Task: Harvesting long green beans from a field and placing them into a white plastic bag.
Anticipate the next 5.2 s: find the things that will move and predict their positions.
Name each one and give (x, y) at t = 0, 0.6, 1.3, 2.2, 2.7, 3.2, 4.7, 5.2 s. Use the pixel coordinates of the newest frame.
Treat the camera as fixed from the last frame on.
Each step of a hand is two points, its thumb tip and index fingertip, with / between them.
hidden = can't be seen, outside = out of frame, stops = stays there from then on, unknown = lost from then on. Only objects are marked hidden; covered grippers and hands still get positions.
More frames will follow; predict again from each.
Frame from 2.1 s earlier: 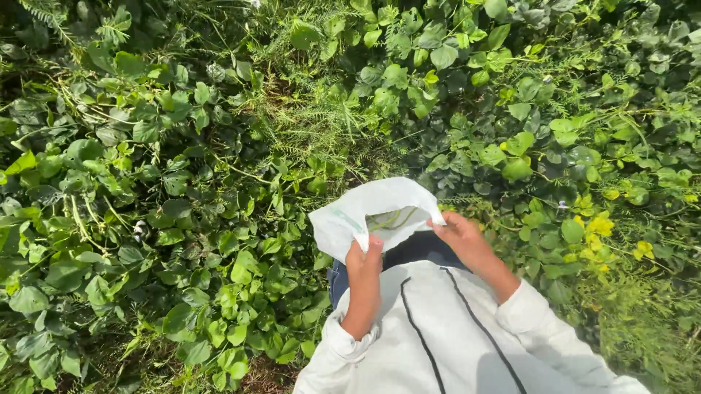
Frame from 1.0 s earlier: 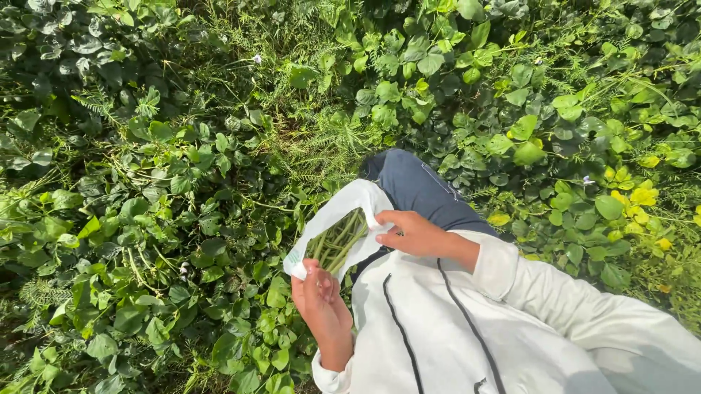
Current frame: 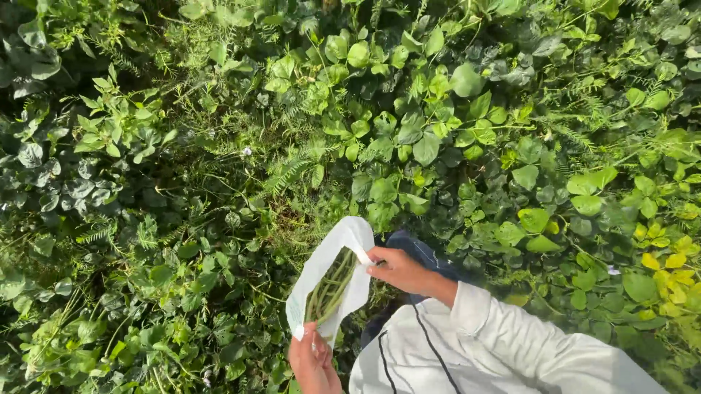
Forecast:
white plastic bag: (331, 279) (345, 167) (324, 203) hidden hidden (336, 221) (329, 186) (321, 175)
pair of long green beans: hidden hidden hidden (442, 28) (440, 27) (438, 27) (393, 80) (361, 151)
left hand: (307, 324)/(311, 318) (319, 203)/(322, 207) (313, 243)/(316, 239) unknown
right hand: (367, 271)/(362, 264) (418, 131)/(410, 134) (479, 9)/outside (430, 13)/(430, 17) (433, 23)/(445, 27) (437, 28)/(436, 29) (442, 44)/(437, 45) (399, 86)/(392, 95)

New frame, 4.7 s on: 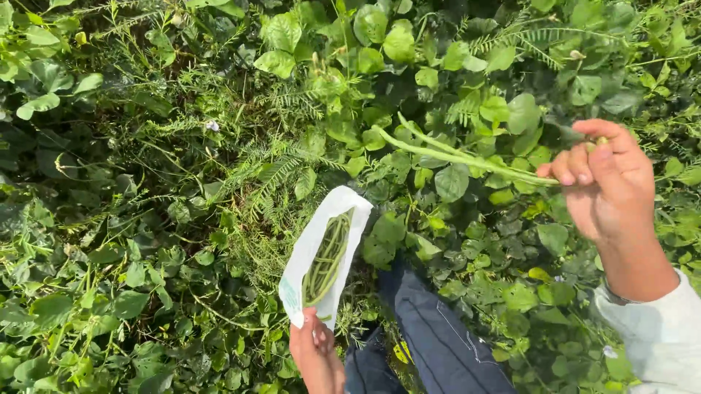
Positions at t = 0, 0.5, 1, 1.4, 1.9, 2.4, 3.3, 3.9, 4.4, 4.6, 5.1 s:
white plastic bag: (323, 257) (317, 247) (313, 248) (328, 256) (323, 261) (339, 260) (351, 255) (371, 239) (388, 225) (376, 221) (307, 216)
pair of long green beans: (476, 162) (410, 282) (427, 291) (359, 244) (361, 209) (350, 265) hidden hidden hidden hidden hidden
left hand: (306, 316)/(311, 310) (282, 319)/(297, 288) (278, 332)/(289, 286) (288, 337)/(300, 290) (290, 344)/(309, 295) (296, 356)/(311, 300) (306, 353)/(325, 310) (367, 318)/(370, 306) (392, 288)/(392, 279) (377, 277)/(378, 268) (279, 275)/(282, 266)
right hand: (594, 148)/(574, 139) (510, 205)/(492, 215) (470, 225)/(448, 230) (398, 167)/(388, 170) (451, 146)/(442, 144) (339, 311)/(328, 296) (333, 306)/(326, 283) (427, 220)/(441, 194) (485, 212)/(484, 210) (482, 210)/(483, 205) (423, 237)/(425, 232)

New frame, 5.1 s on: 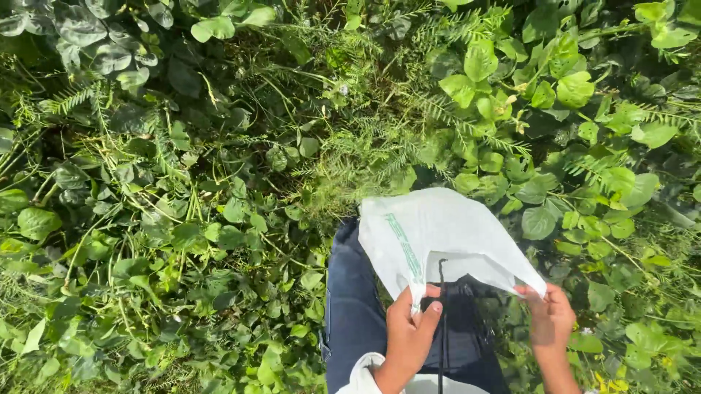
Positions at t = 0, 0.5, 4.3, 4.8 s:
white plastic bag: (438, 241) (306, 232) hidden hidden
pair of long green beans: hidden hidden (641, 14) outside
left hand: (437, 307)/(438, 298) (283, 296)/(296, 285) unknown
right hand: (527, 290)/(527, 286) (389, 277)/(386, 265) outside outside

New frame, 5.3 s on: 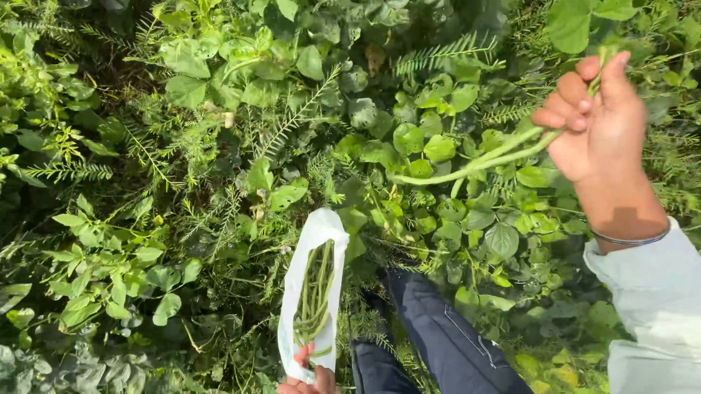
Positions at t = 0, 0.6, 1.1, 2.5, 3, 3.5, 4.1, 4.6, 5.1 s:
white plastic bag: (314, 293) (281, 353) outside outside outside outside outside outside outside
pair of long green beans: (498, 156) (316, 373) (354, 374) outside hidden hidden hidden hidden hidden
left hand: (279, 387)/(305, 353) outside/(286, 388) outside outside outside outside outside outside outside
right hand: (629, 61)/(594, 95) (349, 309)/(336, 327) (360, 342)/(359, 343) outside (350, 367)/(348, 344) outside outside outside outside

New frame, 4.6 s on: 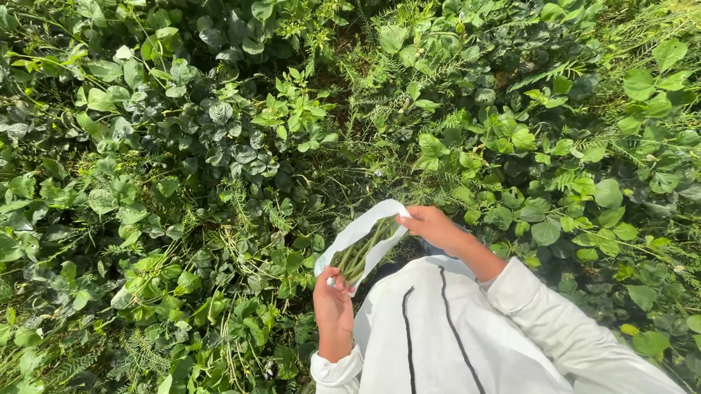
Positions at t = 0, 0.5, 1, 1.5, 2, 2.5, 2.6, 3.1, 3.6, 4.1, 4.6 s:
white plastic bag: (360, 245) (355, 249) (343, 251) (336, 252) (334, 215) (367, 137) (375, 124) (388, 84) (423, 58) (445, 48) (434, 43)
left hand: (327, 266)/(334, 270) (318, 271)/(328, 273) (302, 281)/(310, 271) (293, 283)/(301, 271) (295, 242)/(302, 237) (332, 163)/(334, 167) (340, 151)/(343, 154) (357, 109)/(360, 115) (393, 73)/(391, 83) (414, 50)/(413, 67) (409, 49)/(410, 61)
right hand: (398, 218)/(395, 221) (394, 222)/(388, 222) (383, 228)/(378, 225) (378, 228)/(372, 223) (372, 188)/(366, 189) (402, 117)/(399, 122) (413, 101)/(409, 107) (427, 56)/(419, 63) (471, 47)/(461, 54) (501, 37)/(492, 46) (494, 32)/(485, 43)

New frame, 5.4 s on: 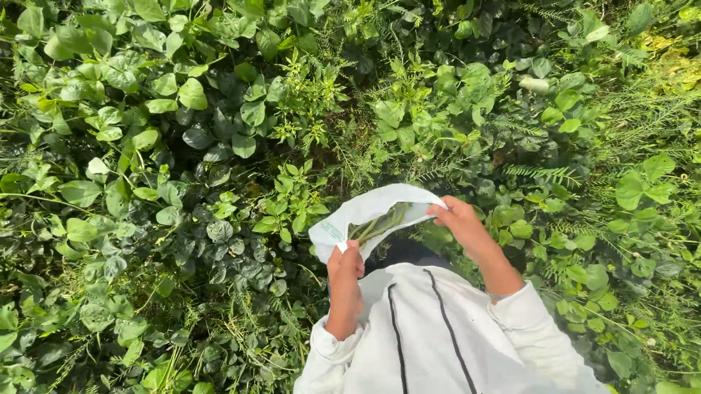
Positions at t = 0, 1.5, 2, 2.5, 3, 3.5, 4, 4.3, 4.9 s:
white plastic bag: (375, 220) (267, 255) (285, 229) (287, 195) (317, 85) outside outside outside outside
left hand: (356, 246)/(360, 252) (199, 284)/(215, 298) (214, 256)/(227, 271) (218, 220)/(232, 235) (262, 112)/(274, 122) (325, 24)/(332, 35) outside/(340, 11) outside outside
right hand: (432, 210)/(427, 212) (315, 257)/(318, 238) (332, 238)/(335, 224) (330, 196)/(333, 186) (355, 78)/(354, 80) outside outside outside outside

